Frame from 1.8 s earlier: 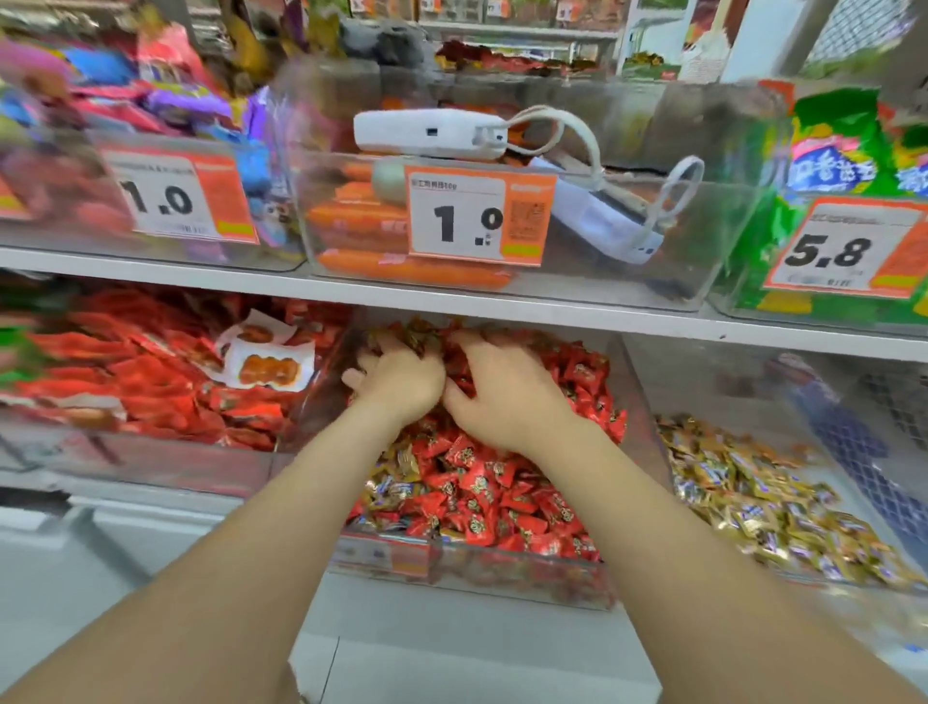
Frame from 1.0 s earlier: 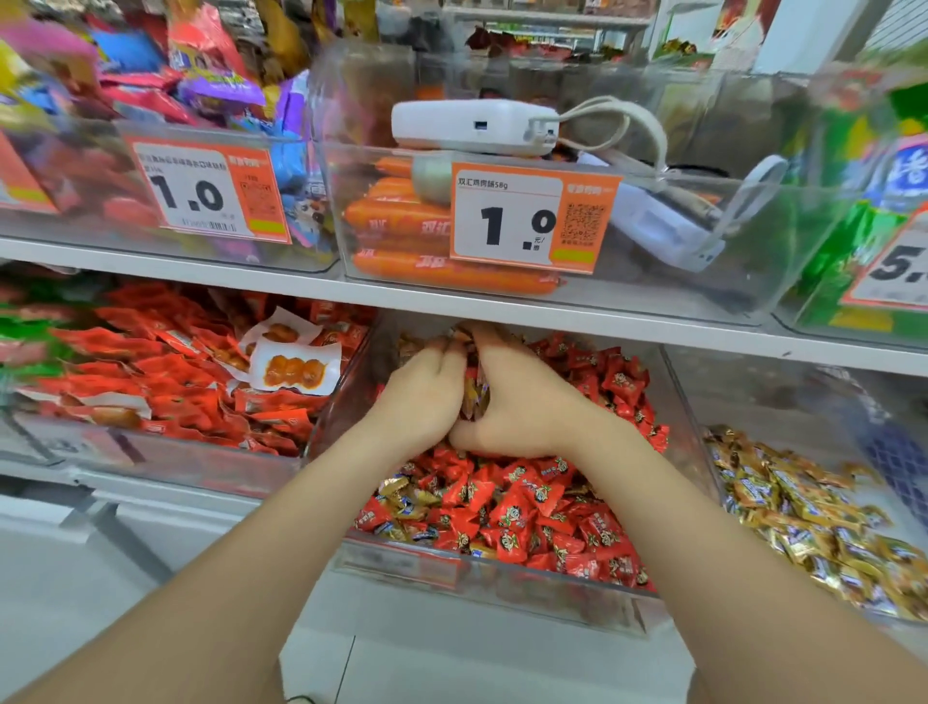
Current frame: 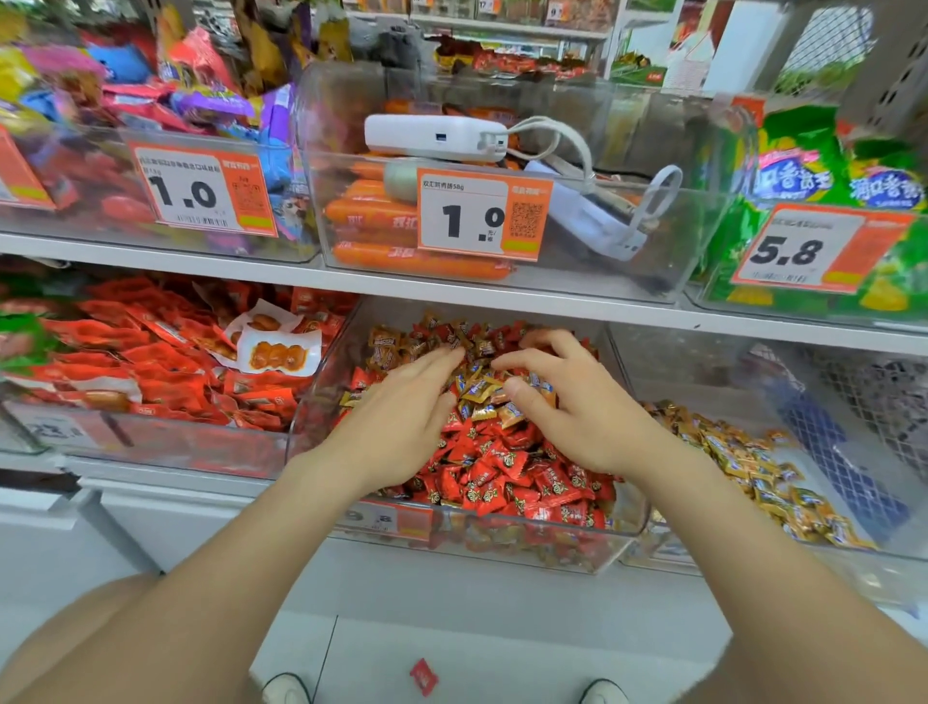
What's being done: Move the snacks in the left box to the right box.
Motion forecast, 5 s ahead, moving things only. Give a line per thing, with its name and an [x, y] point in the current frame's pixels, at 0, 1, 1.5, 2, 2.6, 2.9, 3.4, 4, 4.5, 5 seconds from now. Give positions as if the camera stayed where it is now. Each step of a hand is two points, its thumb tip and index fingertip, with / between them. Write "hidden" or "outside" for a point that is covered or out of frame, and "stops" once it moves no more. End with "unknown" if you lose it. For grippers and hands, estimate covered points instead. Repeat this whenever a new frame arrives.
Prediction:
handful of gold-wrapped candies: hidden [436, 347] hidden hidden [390, 371] [372, 374] hidden hidden [378, 387] [378, 408]
handful of gold-wrapped candies: hidden hidden hidden hidden [479, 417] [496, 381] hidden hidden [441, 421] [440, 416]
left hand: [454, 392]/[461, 346] [427, 350]/[442, 336] [482, 411]/[458, 389] [469, 442]/[479, 409] [417, 349]/[392, 401] [402, 361]/[413, 378] [395, 434]/[389, 415] [410, 421]/[411, 422] [395, 381]/[389, 400] [399, 448]/[381, 442]
right hand: [511, 384]/[495, 371] [527, 381]/[505, 358] [531, 360]/[522, 374] [466, 423]/[482, 418] [470, 427]/[493, 432] [463, 370]/[503, 405] [465, 380]/[434, 373] [456, 385]/[488, 414] [417, 429]/[411, 433] [433, 409]/[440, 423]

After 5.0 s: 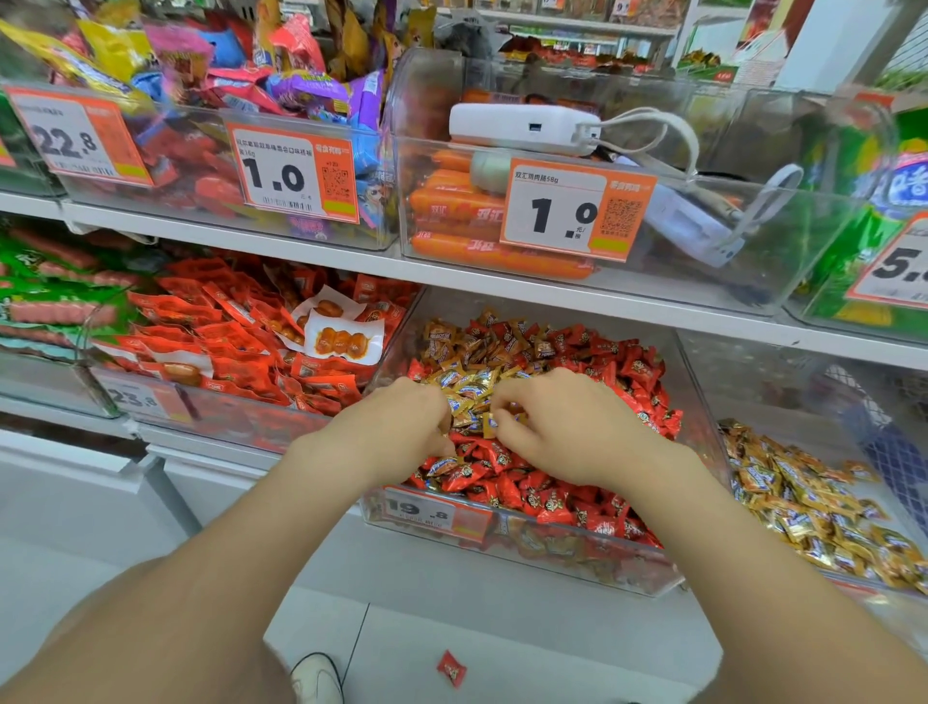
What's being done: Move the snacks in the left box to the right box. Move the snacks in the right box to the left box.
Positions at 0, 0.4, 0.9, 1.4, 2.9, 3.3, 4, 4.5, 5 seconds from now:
handful of gold-wrapped candies: [441, 403] [440, 420] [438, 442] [443, 431] [470, 364] [634, 436] hidden hidden hidden
handful of gold-wrapped candies: [503, 417] [517, 404] [535, 387] [553, 371] [567, 366] [802, 427] hidden hidden hidden
left hand: [456, 445]/[437, 437] [459, 405]/[443, 408] [468, 478]/[454, 470] [470, 458]/[455, 446] [492, 355]/[494, 360] [677, 440]/[678, 445] [887, 483]/[863, 487] [644, 413]/[634, 414] [484, 437]/[442, 364]
right hand: [497, 409]/[502, 423] [503, 377]/[523, 395] [529, 368]/[541, 406] [515, 349]/[521, 384] [551, 366]/[554, 361] [773, 419]/[776, 438] [920, 495]/[888, 483] [712, 436]/[684, 435] [504, 409]/[492, 378]

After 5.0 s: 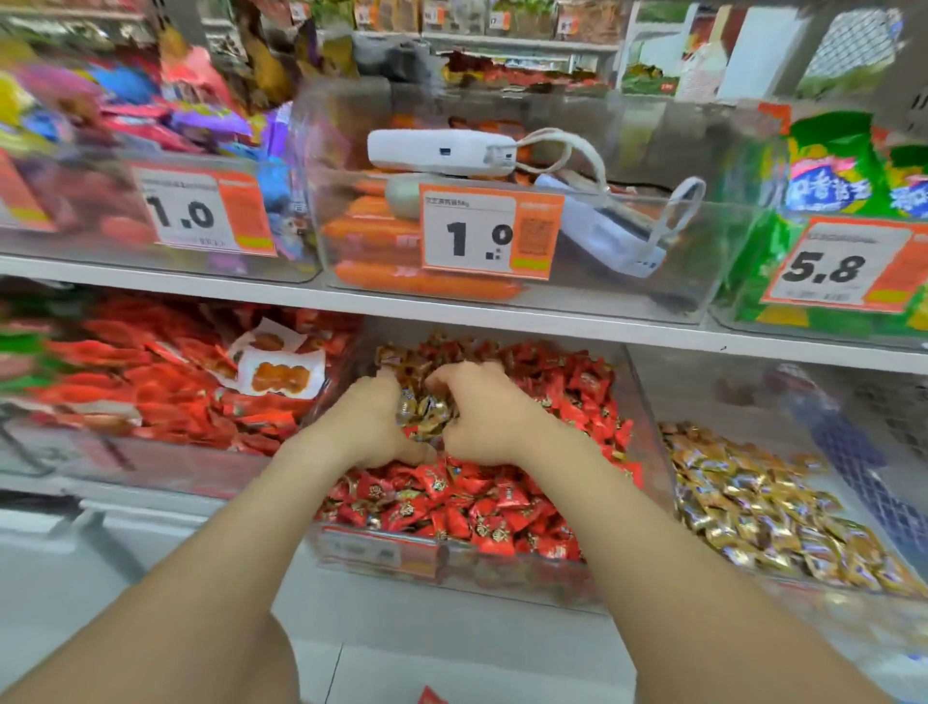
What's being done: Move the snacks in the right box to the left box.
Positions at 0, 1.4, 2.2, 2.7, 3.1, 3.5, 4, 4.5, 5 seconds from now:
handful of gold-wrapped candies: hidden hidden hidden hidden hidden [405, 426] [402, 419] [412, 434] [423, 450]
handful of gold-wrapped candies: hidden hidden hidden hidden [471, 411] [493, 411] [514, 412] [535, 430] [531, 411]
left hand: [435, 464]/[391, 390] [427, 498]/[435, 419] [382, 411]/[408, 426] [381, 461]/[405, 439] [410, 499]/[419, 456] [410, 433]/[426, 430] [424, 436]/[417, 437] [428, 436]/[454, 425] [442, 414]/[435, 420]
right hand: [452, 433]/[440, 401] [446, 472]/[427, 430] [523, 392]/[479, 391] [453, 476]/[458, 437] [470, 420]/[459, 401] [497, 405]/[479, 386] [515, 401]/[489, 376] [509, 347]/[519, 380] [489, 402]/[501, 435]

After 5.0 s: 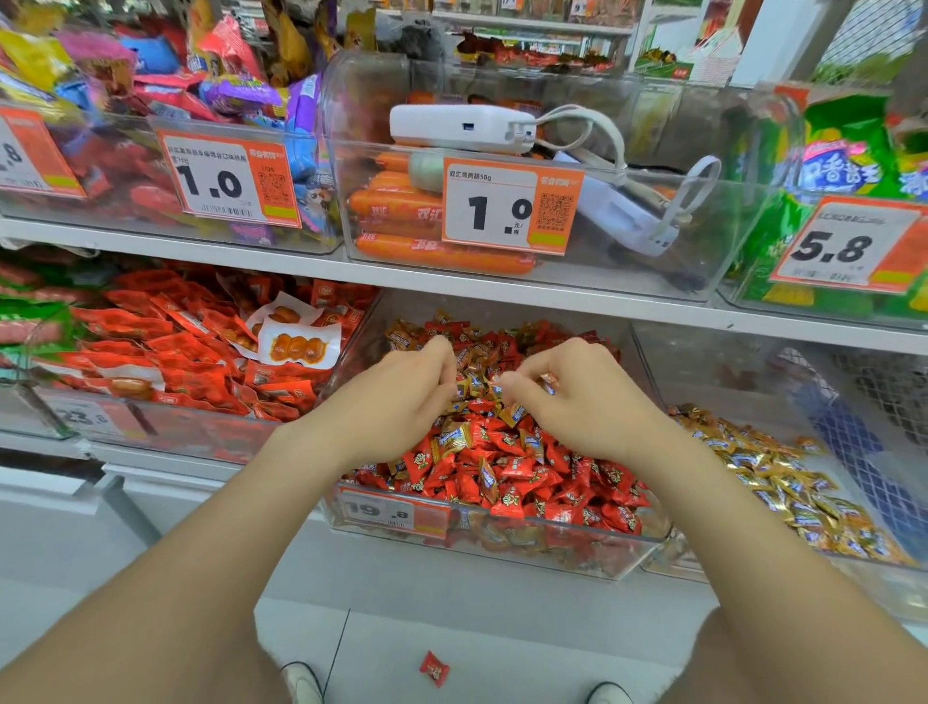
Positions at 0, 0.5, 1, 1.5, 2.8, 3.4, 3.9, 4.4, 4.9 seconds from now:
handful of gold-wrapped candies: [438, 418] [448, 433] [458, 391] hidden [485, 377] [794, 437] [800, 470] hidden hidden
handful of gold-wrapped candies: [542, 383] [499, 454] [523, 417] [546, 382] [590, 391] hidden hidden hidden hidden
left hand: [456, 384]/[449, 390] [470, 454]/[441, 437] [458, 403]/[460, 372] [452, 404]/[441, 390] [477, 368]/[483, 381] [801, 438]/[797, 449] [813, 481]/[823, 477] [520, 422]/[523, 419] [532, 426]/[514, 425]
right hand: [502, 373]/[512, 405] [489, 466]/[501, 471] [557, 366]/[580, 392] [504, 376]/[538, 401] [569, 367]/[568, 374] [783, 450]/[773, 449] [853, 462]/[830, 465] [594, 430]/[572, 421] [575, 398]/[551, 391]

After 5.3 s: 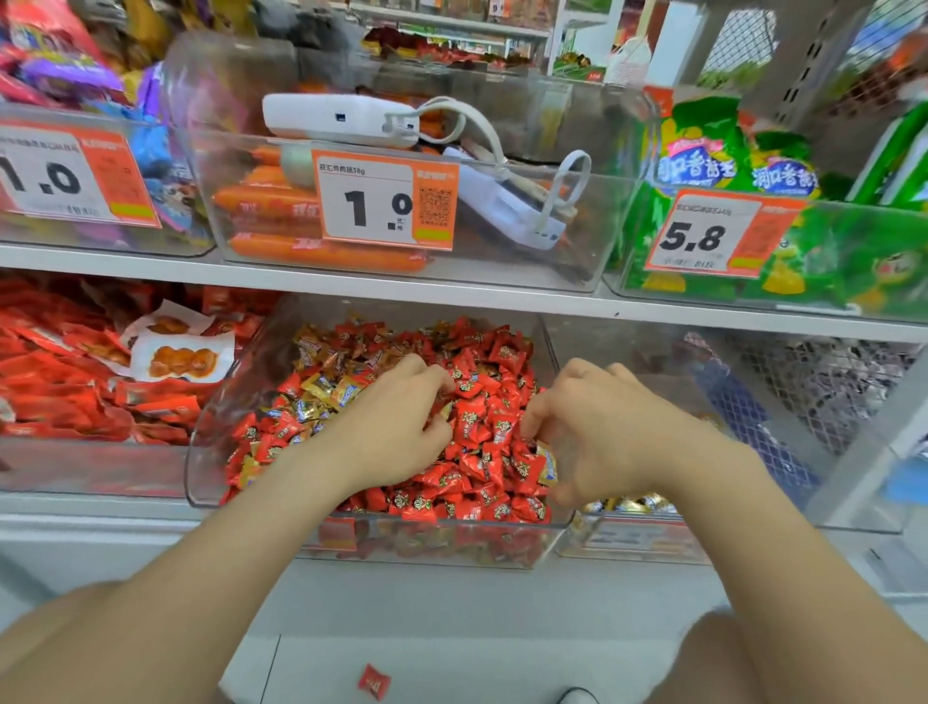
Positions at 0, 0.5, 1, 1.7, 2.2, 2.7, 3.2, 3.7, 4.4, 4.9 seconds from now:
handful of gold-wrapped candies: hidden [446, 420] hidden hidden [340, 362] [322, 414] [300, 453] hidden hidden hidden
handful of gold-wrapped candies: hidden hidden hidden hidden hidden [381, 399] [365, 411] [350, 422] [385, 373] [344, 410]
left hand: [445, 414]/[455, 392] [466, 440]/[464, 407] [327, 376]/[351, 394] [376, 415]/[351, 390] [343, 365]/[330, 386] [343, 418]/[301, 437] [320, 466]/[307, 464] [295, 399]/[308, 412] [323, 434]/[309, 412] [322, 411]/[319, 415]
right hand: [546, 495]/[524, 440] [520, 400]/[509, 405] [441, 389]/[421, 387] [402, 358]/[431, 384] [398, 371]/[382, 389] [371, 409]/[385, 408] [356, 377]/[347, 383] [331, 439]/[353, 418] [366, 377]/[370, 375] [324, 425]/[343, 429]

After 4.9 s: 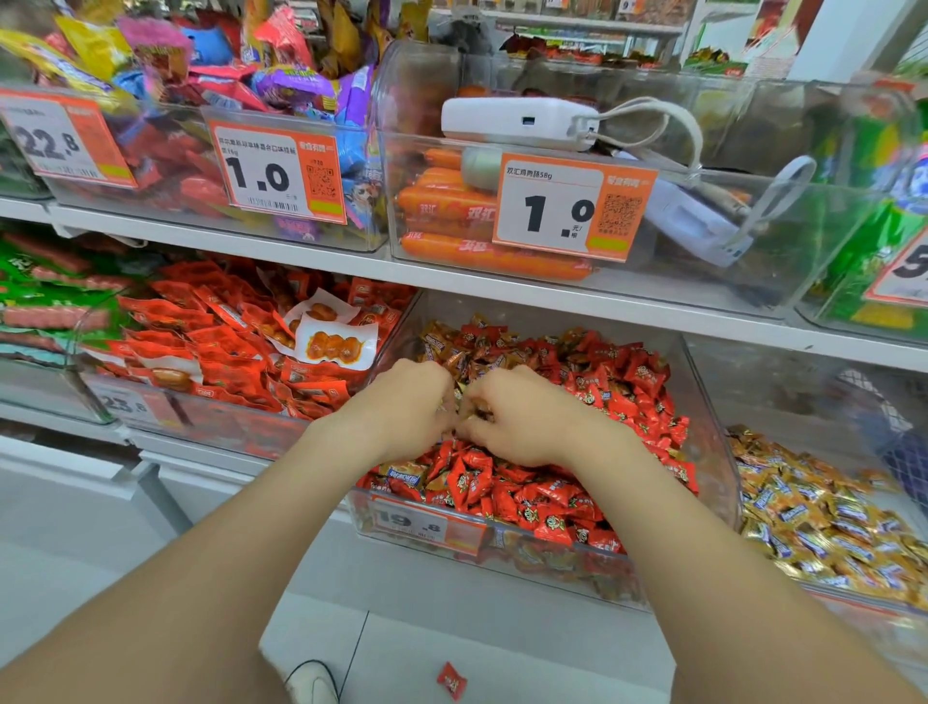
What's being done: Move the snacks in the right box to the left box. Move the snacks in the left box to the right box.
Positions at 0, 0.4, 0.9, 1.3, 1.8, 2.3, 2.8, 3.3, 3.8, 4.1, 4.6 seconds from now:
handful of gold-wrapped candies: hidden [471, 383] [773, 504] [857, 528] hidden hidden hidden hidden hidden hidden hidden
handful of gold-wrapped candies: [473, 412] [581, 379] [898, 479] hidden hidden hidden hidden hidden hidden hidden hidden
heap of red-wrapped candies: hidden hidden hidden hidden [581, 482] [581, 482] [499, 452] [536, 455] [540, 473] [530, 454] [523, 432]
left hand: [452, 410]/[448, 413] [493, 355]/[491, 369] [815, 510]/[838, 514] [891, 597]/[857, 510] [859, 530]/[853, 489] [556, 453]/[521, 406] [522, 490]/[489, 390] [505, 437]/[476, 426] [519, 518]/[442, 487] [515, 523]/[466, 448] [499, 474]/[485, 368]
right hand: [454, 424]/[469, 431] [545, 354]/[564, 403] [860, 464]/[874, 509] outside/[899, 500] outside/[908, 491] [644, 479]/[624, 437] [500, 486]/[481, 417] [564, 424]/[577, 411] [583, 540]/[577, 447] [552, 540]/[554, 411] [554, 474]/[548, 375]

